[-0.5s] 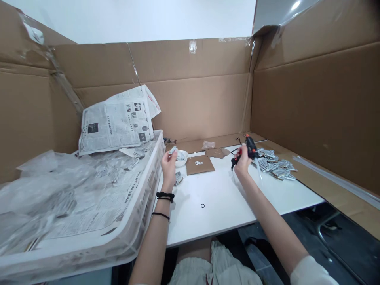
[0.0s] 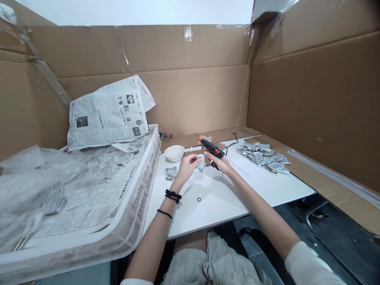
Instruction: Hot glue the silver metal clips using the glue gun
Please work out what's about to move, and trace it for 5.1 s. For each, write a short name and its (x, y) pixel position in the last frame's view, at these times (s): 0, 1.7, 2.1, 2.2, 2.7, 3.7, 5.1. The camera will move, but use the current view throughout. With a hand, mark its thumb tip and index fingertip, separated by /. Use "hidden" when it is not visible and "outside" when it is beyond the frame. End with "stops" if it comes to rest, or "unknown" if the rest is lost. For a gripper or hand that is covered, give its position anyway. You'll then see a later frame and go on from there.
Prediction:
black and orange glue gun: (213, 150) (225, 143) (221, 144) (221, 145) (221, 145) (220, 145) hidden
small bunch of silver metal clips: (201, 163) (210, 149) (208, 151) (208, 152) (208, 153) (207, 153) hidden
left hand: (203, 159)/(196, 165) (201, 157)/(200, 156) (199, 156)/(199, 151) (200, 159)/(199, 168) (198, 156)/(205, 170) (197, 155)/(197, 152) (193, 153)/(203, 156)
right hand: (205, 154)/(207, 157) (219, 143)/(217, 145) (214, 145)/(215, 151) stops

